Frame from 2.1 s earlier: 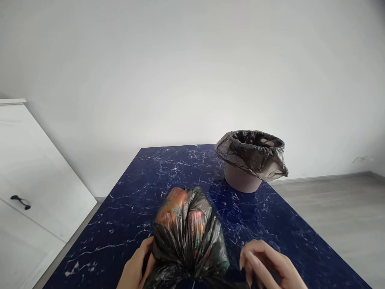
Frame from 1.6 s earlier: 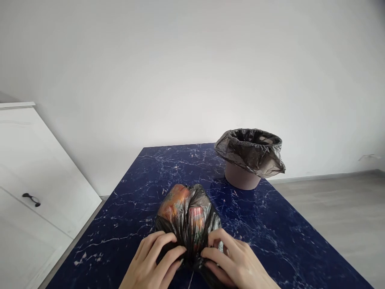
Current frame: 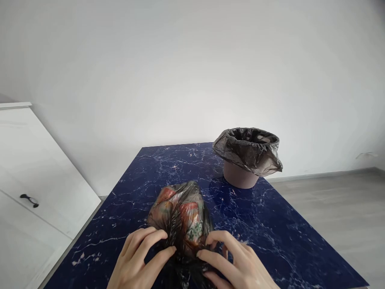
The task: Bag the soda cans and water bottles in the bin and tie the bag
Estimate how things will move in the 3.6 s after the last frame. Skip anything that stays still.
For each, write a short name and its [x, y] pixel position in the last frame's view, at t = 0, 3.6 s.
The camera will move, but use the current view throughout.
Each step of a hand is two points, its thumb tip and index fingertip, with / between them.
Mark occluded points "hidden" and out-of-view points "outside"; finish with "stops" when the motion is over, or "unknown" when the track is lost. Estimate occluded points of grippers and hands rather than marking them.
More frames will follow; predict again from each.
black plastic trash bag: [182, 229] [168, 240]
right hand: [213, 261]/[202, 259] [191, 196]/[186, 188]

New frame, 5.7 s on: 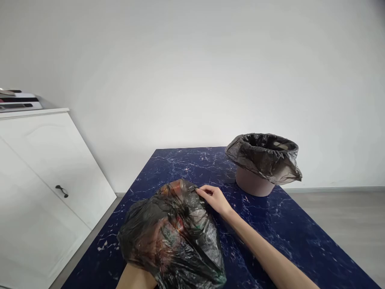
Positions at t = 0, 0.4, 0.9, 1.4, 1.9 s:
black plastic trash bag: [174, 234] [201, 234] [205, 235] stops
orange soda can: hidden [158, 230] [119, 209] [128, 204] [129, 199]
left hand: [172, 234]/[170, 215] [162, 237]/[154, 213] [120, 210]/[110, 201] [130, 201]/[124, 185] [148, 206]/[144, 196]
right hand: [197, 189]/[198, 196] [239, 194]/[238, 200] [245, 196]/[243, 200] stops

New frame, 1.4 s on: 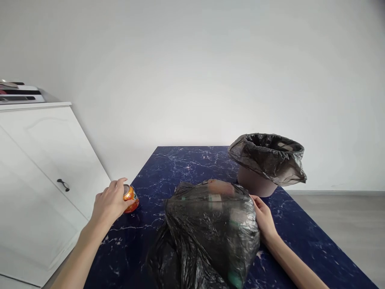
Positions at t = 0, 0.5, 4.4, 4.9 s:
black plastic trash bag: [206, 233] [207, 234] [204, 223] [205, 228]
orange soda can: [221, 188] [221, 188] [209, 186] [143, 203]
left hand: [131, 197]/[125, 181] [149, 202]/[146, 193] [201, 189]/[206, 182] [137, 211]/[133, 191]
right hand: [246, 197]/[245, 201] [246, 196]/[246, 202] [255, 192]/[250, 196] [256, 193]/[252, 196]

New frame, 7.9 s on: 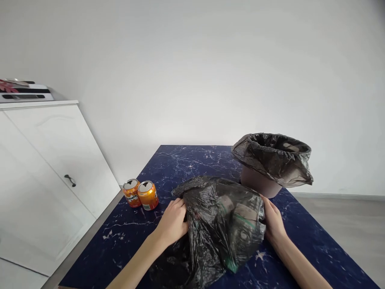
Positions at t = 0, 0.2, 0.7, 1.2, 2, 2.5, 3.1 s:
black plastic trash bag: [214, 227] [214, 227] [207, 222] stops
clear water bottle with teal cap: [218, 206] [220, 207] [183, 207] [146, 154] [141, 171] stops
left hand: [190, 217]/[194, 212] [201, 225]/[202, 217] [168, 204]/[165, 207] [132, 138]/[128, 136] [145, 149]/[136, 139] [166, 231]/[169, 235] [175, 215]/[166, 220]

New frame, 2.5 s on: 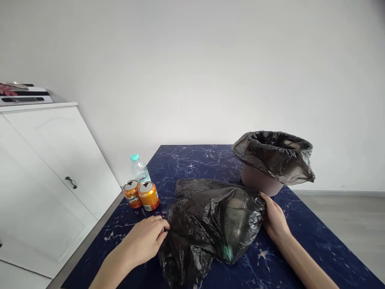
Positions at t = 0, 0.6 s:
left hand: [166, 231]/[170, 235] [175, 215]/[167, 220]

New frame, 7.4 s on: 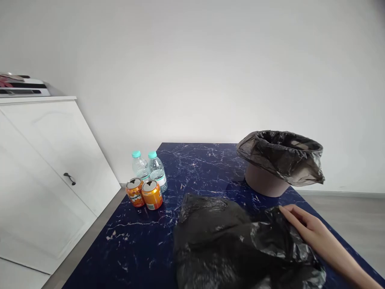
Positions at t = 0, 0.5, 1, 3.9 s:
black plastic trash bag: [244, 245] [259, 238] [225, 239] [212, 247]
right hand: [278, 211]/[278, 213] [282, 197]/[279, 196] [256, 222]/[250, 202] [266, 238]/[268, 253]

